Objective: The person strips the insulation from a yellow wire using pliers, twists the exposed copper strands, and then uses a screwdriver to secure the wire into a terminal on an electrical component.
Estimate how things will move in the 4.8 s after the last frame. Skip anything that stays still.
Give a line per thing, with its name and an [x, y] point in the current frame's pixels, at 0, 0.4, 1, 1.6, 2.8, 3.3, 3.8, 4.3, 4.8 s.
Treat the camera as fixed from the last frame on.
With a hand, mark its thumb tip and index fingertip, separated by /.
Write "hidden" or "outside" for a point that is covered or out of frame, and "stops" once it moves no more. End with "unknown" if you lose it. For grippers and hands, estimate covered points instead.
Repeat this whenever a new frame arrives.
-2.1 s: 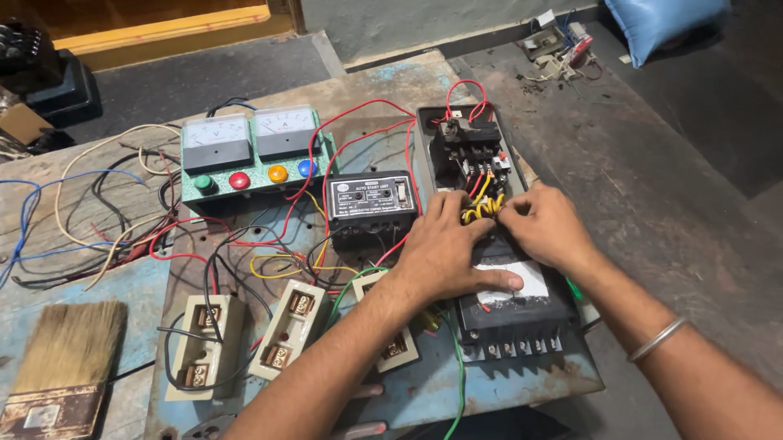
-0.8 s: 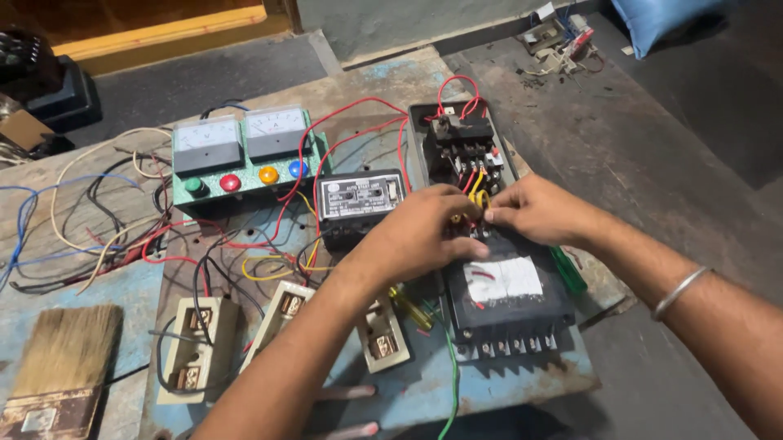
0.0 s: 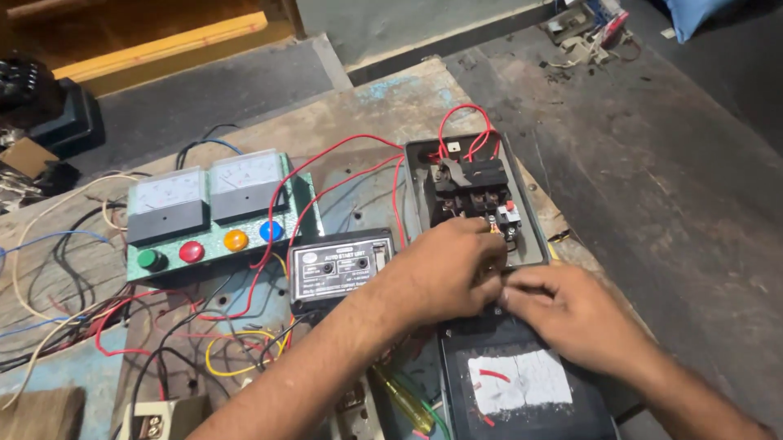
green-handled screwdriver with yellow shaft: [553, 253] [553, 253] [553, 253] [553, 253] [553, 253] [553, 253] [553, 253] [666, 287] [618, 286]
coiled yellow wire: [491, 263] [482, 264] [486, 269] [484, 269] [486, 248] [486, 251] [485, 252] [480, 261] [475, 282]
left hand: [495, 286]/[491, 269] [494, 278]/[489, 268] [495, 287]/[498, 268] [471, 307]/[481, 295] [466, 313]/[472, 298] [463, 320]/[481, 298] [459, 342]/[474, 297] [465, 311]/[468, 290] [459, 312]/[467, 294]
right hand: [506, 299]/[500, 297] [506, 302]/[512, 288] [505, 295]/[508, 297] [497, 299]/[497, 294] [521, 308]/[504, 290] [519, 311]/[501, 288] [598, 284]/[579, 264] [690, 284]/[701, 258] [721, 188]/[650, 170]

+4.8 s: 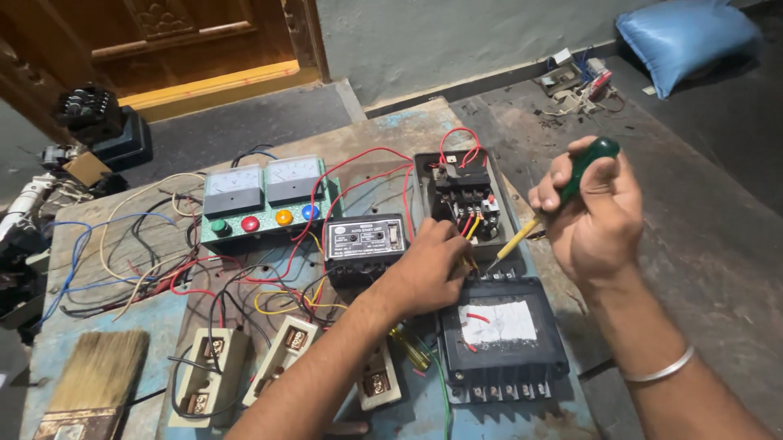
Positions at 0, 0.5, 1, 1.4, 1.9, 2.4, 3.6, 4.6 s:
green-handled screwdriver with yellow shaft: [547, 209] [535, 214] [520, 223] [523, 210] [513, 215] [528, 219] [531, 237] [494, 214]
left hand: [459, 273]/[465, 260] [461, 274]/[465, 262] [454, 267]/[475, 246] [520, 240]/[519, 221] [516, 233]/[511, 219] [528, 243]/[526, 234] [519, 252]/[526, 258] [496, 237]/[499, 226]
right hand: [611, 160]/[577, 154] [585, 170]/[554, 162] [496, 187]/[541, 193] [498, 172]/[554, 187] [549, 116]/[535, 158] [517, 189]/[554, 176] [654, 150]/[605, 215] [511, 116]/[510, 166]

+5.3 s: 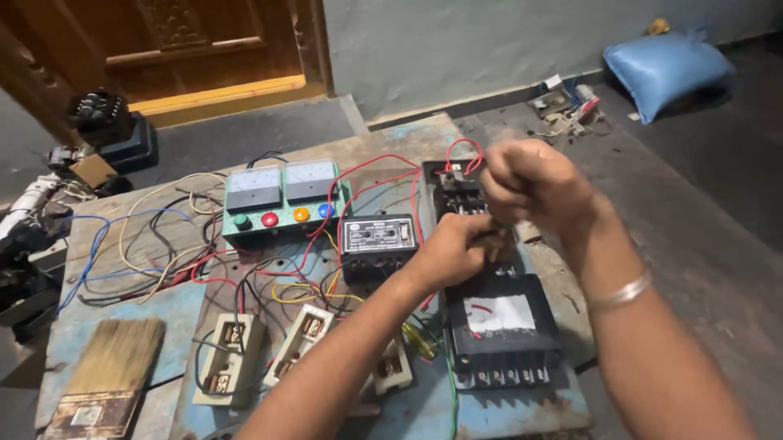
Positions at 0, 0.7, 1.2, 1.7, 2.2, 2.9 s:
green-handled screwdriver with yellow shaft: [507, 218] [508, 218] [555, 225] [561, 244] [569, 251] [565, 253]
coiled yellow wire: [492, 251] [486, 245] [488, 224] [488, 237] [500, 260] hidden
left hand: [502, 242]/[511, 239] [487, 236]/[491, 221] [489, 265]/[492, 256] [484, 281]/[502, 264] [484, 263]/[493, 248] [503, 254]/[488, 235]
right hand: [509, 138]/[524, 179] [528, 119]/[517, 160] [602, 148]/[608, 190] [619, 175]/[618, 218] [628, 182]/[627, 223] [624, 186]/[623, 228]

